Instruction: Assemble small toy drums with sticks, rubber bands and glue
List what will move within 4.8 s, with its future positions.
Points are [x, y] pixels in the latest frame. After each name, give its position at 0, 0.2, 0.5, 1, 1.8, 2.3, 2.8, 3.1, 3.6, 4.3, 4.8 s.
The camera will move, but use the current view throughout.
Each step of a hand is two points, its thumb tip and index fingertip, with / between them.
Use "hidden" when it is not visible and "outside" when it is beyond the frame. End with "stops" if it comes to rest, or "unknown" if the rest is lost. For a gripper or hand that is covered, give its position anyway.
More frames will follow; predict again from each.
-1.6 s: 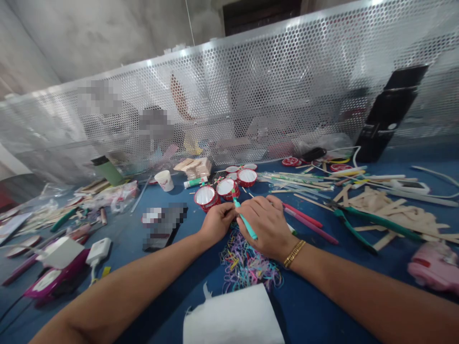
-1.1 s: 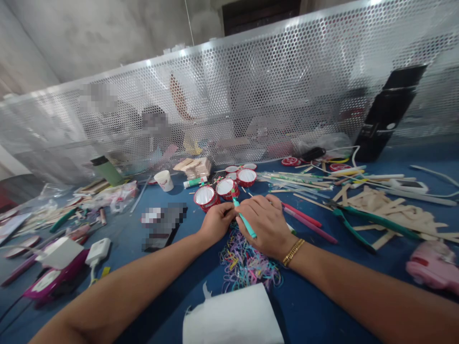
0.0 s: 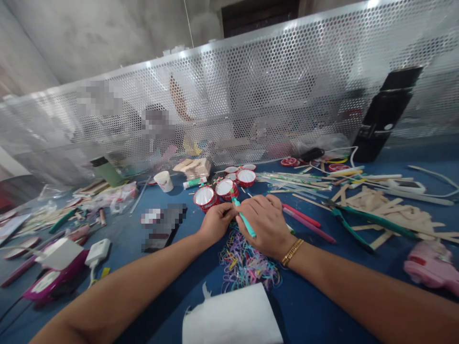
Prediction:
teal marker pen: [245, 219] [244, 219] [243, 221] [243, 220] [291, 191] [295, 205] [292, 208] [294, 210] [294, 210] [290, 209] [286, 211]
right hand: [238, 217]/[239, 214] [239, 216]/[239, 214] [237, 219]/[239, 217] [238, 217]/[239, 214] [294, 193]/[290, 187] [294, 206]/[299, 207] [294, 208]/[296, 210] [294, 207]/[295, 209] [294, 207]/[295, 210] [291, 206]/[291, 208] [284, 208]/[287, 207]

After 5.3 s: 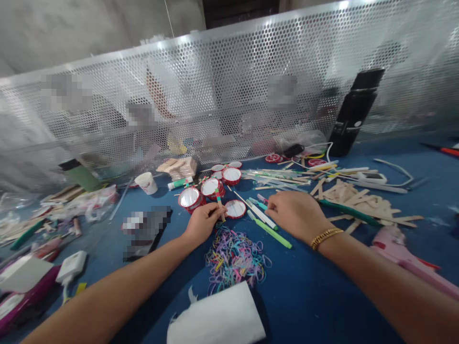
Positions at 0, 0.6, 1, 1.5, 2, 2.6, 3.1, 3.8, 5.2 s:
right hand: [269, 208]/[273, 212] [263, 225]/[271, 228] [283, 198]/[289, 205] [293, 194]/[297, 201] [294, 202]/[296, 208] [295, 204]/[295, 210] [297, 203]/[296, 209] [294, 216]/[292, 215] [294, 214]/[293, 213]

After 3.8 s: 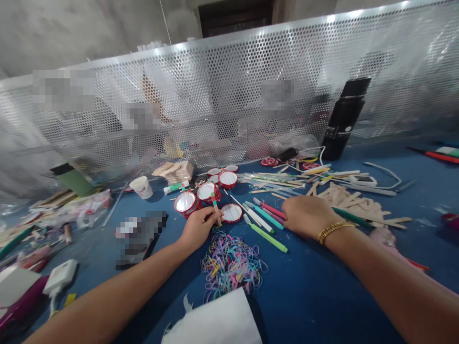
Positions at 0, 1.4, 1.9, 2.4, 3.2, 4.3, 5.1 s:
right hand: [290, 220]/[288, 219] [290, 218]/[289, 217] [285, 218]/[286, 217] [280, 211]/[285, 212] [282, 209]/[285, 214] [266, 219]/[272, 223] [270, 232]/[273, 235]

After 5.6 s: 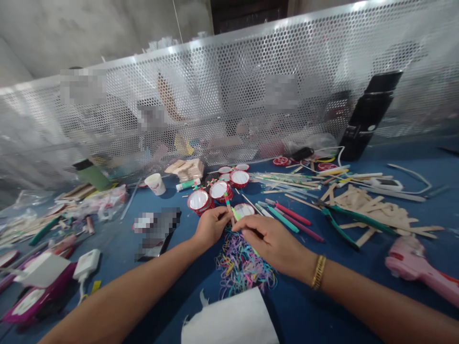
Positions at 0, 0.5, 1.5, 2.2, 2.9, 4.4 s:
lime green marker pen: [245, 229] [247, 228] [241, 222] [243, 223] [284, 187] [270, 235]
right hand: [247, 228]/[233, 225] [238, 223]/[231, 217] [237, 220]/[236, 219] [238, 220]/[238, 220] [280, 189]/[272, 183] [286, 226]/[289, 231]

